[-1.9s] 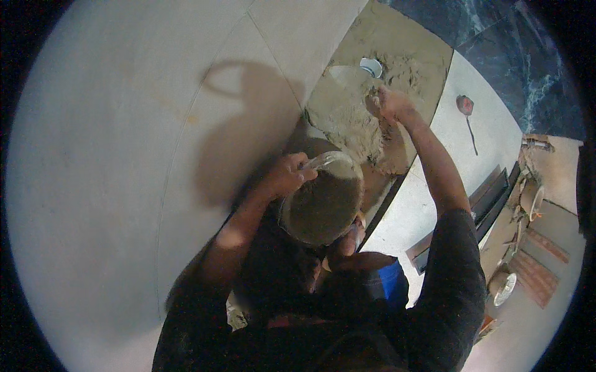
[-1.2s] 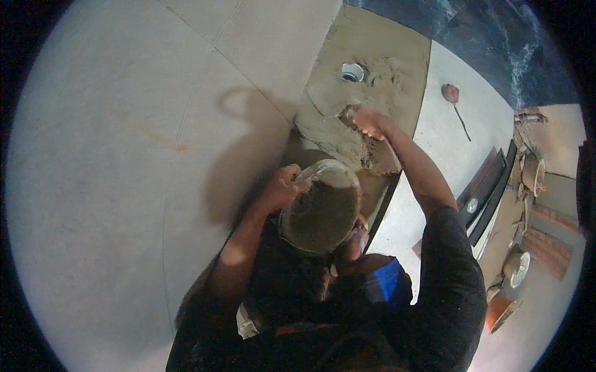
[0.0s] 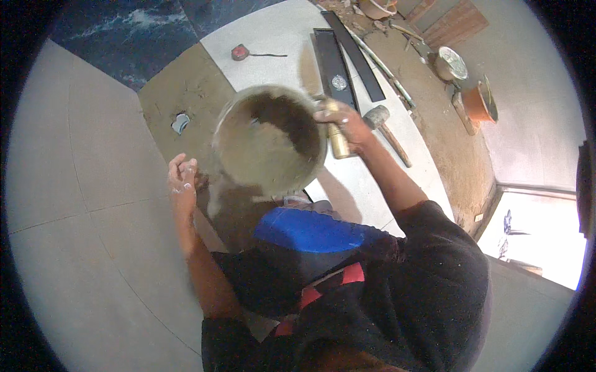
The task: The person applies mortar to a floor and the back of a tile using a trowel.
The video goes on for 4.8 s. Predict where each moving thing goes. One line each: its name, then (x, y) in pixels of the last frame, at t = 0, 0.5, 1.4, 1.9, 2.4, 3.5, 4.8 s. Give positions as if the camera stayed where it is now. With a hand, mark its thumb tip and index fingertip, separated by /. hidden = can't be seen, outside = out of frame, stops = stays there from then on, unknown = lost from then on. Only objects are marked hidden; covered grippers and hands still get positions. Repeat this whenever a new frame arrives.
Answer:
pointed trowel with wooden handle: (321, 102) (497, 137) (290, 104) (301, 113) (279, 114) (203, 105) (224, 165)
small mortar-stained bucket: (270, 141) (460, 124) (433, 140) (433, 140) (433, 140) (433, 140) hidden
small mortar bucket with wire handle: hidden hidden (260, 342) (260, 342) (260, 342) (268, 293) (205, 219)
left hand: (192, 164)/(187, 160) (200, 226)/(195, 224) (204, 309)/(205, 307) (177, 327)/(179, 324) (225, 329)/(228, 329) (275, 312)/(283, 315) (186, 200)/(189, 203)
right hand: (319, 117)/(315, 107) (484, 123)/(480, 124) (313, 131)/(316, 121) (321, 141)/(325, 133) (304, 140)/(307, 132) (227, 114)/(229, 110) (255, 153)/(242, 145)

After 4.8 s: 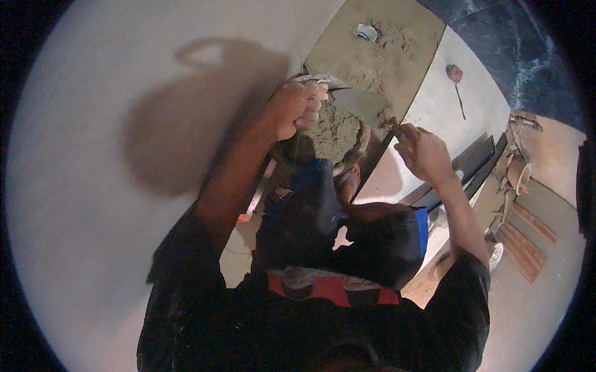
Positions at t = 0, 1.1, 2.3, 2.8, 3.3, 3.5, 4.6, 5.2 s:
pointed trowel with wooden handle: (374, 113) (392, 141) (398, 18) (377, 15) (371, 13) (382, 10) (401, 25) (419, 36)
small mortar bucket with wire handle: (323, 128) (325, 131) (330, 106) (329, 110) (329, 102) (323, 108) (325, 111) (325, 114)
left hand: (327, 91)/(323, 94) (316, 94)/(307, 98) (315, 125)/(309, 119) (307, 140)/(307, 120) (309, 125)/(304, 116) (316, 134)/(300, 121) (309, 136)/(298, 121) (307, 136)/(297, 120)
right hand: (403, 146)/(404, 128) (403, 158)/(398, 151) (405, 31)/(409, 28) (377, 29)/(377, 30) (378, 24)/(385, 26) (386, 21)/(388, 22) (399, 40)/(400, 40) (412, 49)/(414, 50)

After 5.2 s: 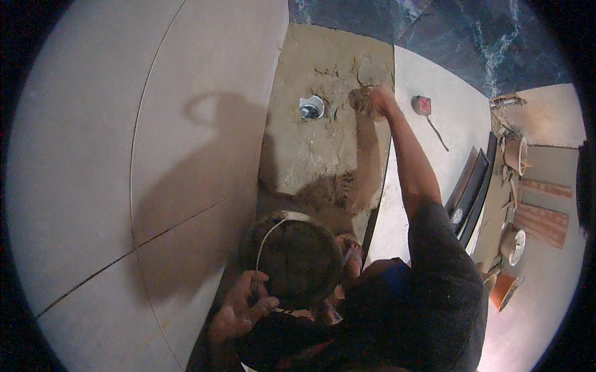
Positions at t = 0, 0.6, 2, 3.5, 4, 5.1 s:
pointed trowel with wooden handle: (372, 77) (358, 77) (313, 52) (370, 75) (359, 211) (330, 247)
small mortar bucket with wire handle: (291, 260) (294, 257) (289, 255) (292, 259) (293, 267) (290, 273)
left hand: (277, 301)/(265, 278) (279, 302)/(268, 280) (283, 307)/(269, 277) (281, 299)/(267, 278) (271, 287)/(262, 273) (267, 280)/(267, 278)
right hand: (370, 97)/(372, 96) (347, 96)/(344, 98) (312, 66)/(312, 69) (371, 87)/(374, 94) (403, 227)/(394, 210) (350, 265)/(352, 252)

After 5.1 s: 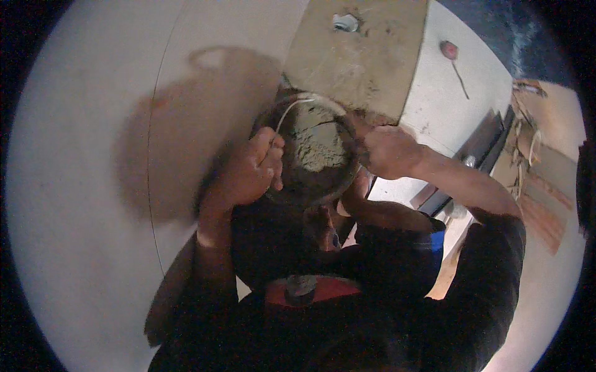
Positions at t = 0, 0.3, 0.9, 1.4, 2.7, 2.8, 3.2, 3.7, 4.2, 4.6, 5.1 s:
pointed trowel with wooden handle: (349, 139) (350, 148) (401, 93) outside outside outside outside outside (397, 8) (391, 9) (402, 16)
small mortar bucket with wire handle: (307, 149) (308, 146) (303, 150) (305, 139) (308, 130) (307, 132) (306, 137) (309, 138) stops
left hand: (281, 151)/(280, 153) (282, 147)/(284, 149) (268, 159)/(269, 161) (270, 166)/(268, 161) (275, 164)/(270, 154) (273, 168)/(269, 158) (271, 170)/(268, 158) (268, 165)/(265, 160) (272, 166)/(268, 158) (278, 163)/(272, 157) (281, 166)/(277, 161)
right hand: (369, 162)/(371, 150) (372, 157)/(362, 149) (435, 111)/(424, 101) outside (399, 8)/(395, 7) outside outside outside (413, 12)/(412, 14) (404, 12)/(407, 12) (407, 40)/(403, 40)

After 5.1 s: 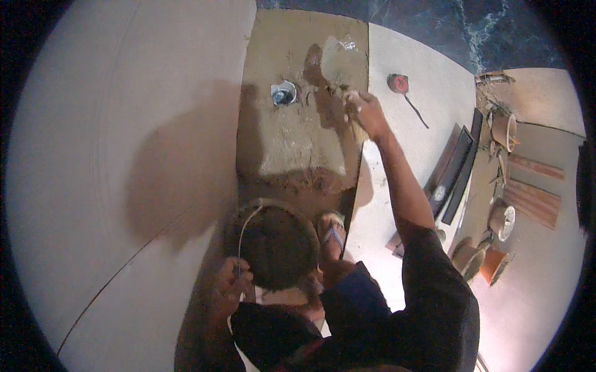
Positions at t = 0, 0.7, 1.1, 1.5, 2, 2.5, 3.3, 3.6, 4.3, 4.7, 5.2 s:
pointed trowel with wooden handle: (342, 73) (451, 328) outside (459, 362) (468, 288) (468, 283) (491, 276) (501, 258) (509, 240) stops
small mortar-stained bucket: (468, 260) (468, 260) (468, 260) (468, 260) (468, 260) (468, 260) (468, 260) (468, 260) (468, 260) (482, 221) (497, 212)
small mortar bucket with wire handle: (272, 245) (276, 252) (292, 302) (399, 323) (504, 266) (518, 233) (499, 156) (489, 133) (499, 152) stops
white-crusted bucket containing a flat trowel: (502, 222) (502, 222) (502, 222) (502, 222) (502, 222) (502, 222) (502, 222) (502, 222) (502, 222) (507, 226) (537, 253)
left hand: (252, 276)/(249, 269) (261, 263)/(256, 260) (284, 302)/(275, 303) (398, 330)/(383, 332) (531, 279)/(527, 285) (538, 226)/(535, 229) (511, 149)/(507, 149) (500, 129)/(500, 118) (486, 189)/(486, 187) (491, 206)/(488, 203) (496, 192)/(496, 191)
right hand: (350, 102)/(347, 101) (420, 344)/(424, 330) outside (439, 363)/(436, 363) (453, 281)/(449, 280) (455, 278)/(453, 276) (474, 282)/(470, 281) (482, 268)/(480, 267) (497, 241)/(494, 242) (514, 230)/(514, 228) (545, 279)/(546, 272)

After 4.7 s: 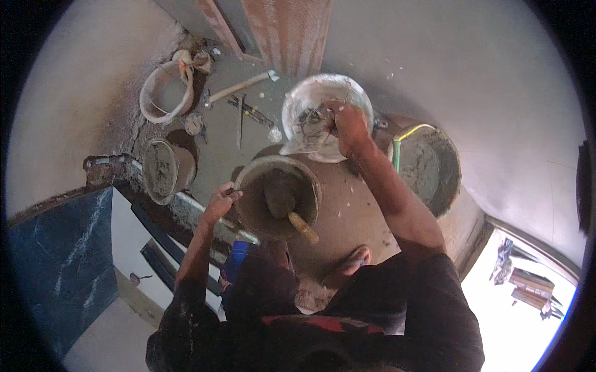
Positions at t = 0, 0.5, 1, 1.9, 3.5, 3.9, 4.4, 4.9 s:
pointed trowel with wooden handle: (289, 209) (289, 209) (289, 209) (473, 230) (473, 179) (466, 190) (440, 174) (419, 183)
small mortar-stained bucket: (277, 197) (251, 186) (264, 189) (484, 235) (452, 204) stops
white-crusted bucket containing a flat trowel: (326, 116) (344, 137) (502, 248) (472, 256) (466, 249) stops
large orange bucket with yellow handle: (424, 169) (424, 169) (424, 169) (424, 169) (424, 169) (407, 156) stops
left hand: (239, 194)/(238, 192) (214, 186)/(206, 194) (212, 182)/(211, 183) (480, 175)/(467, 166) (434, 122)/(424, 111) (393, 115)/(381, 115) (391, 112)/(385, 114) (397, 115)/(391, 116)
right hand: (329, 112)/(328, 105) (555, 133)/(521, 84) unknown

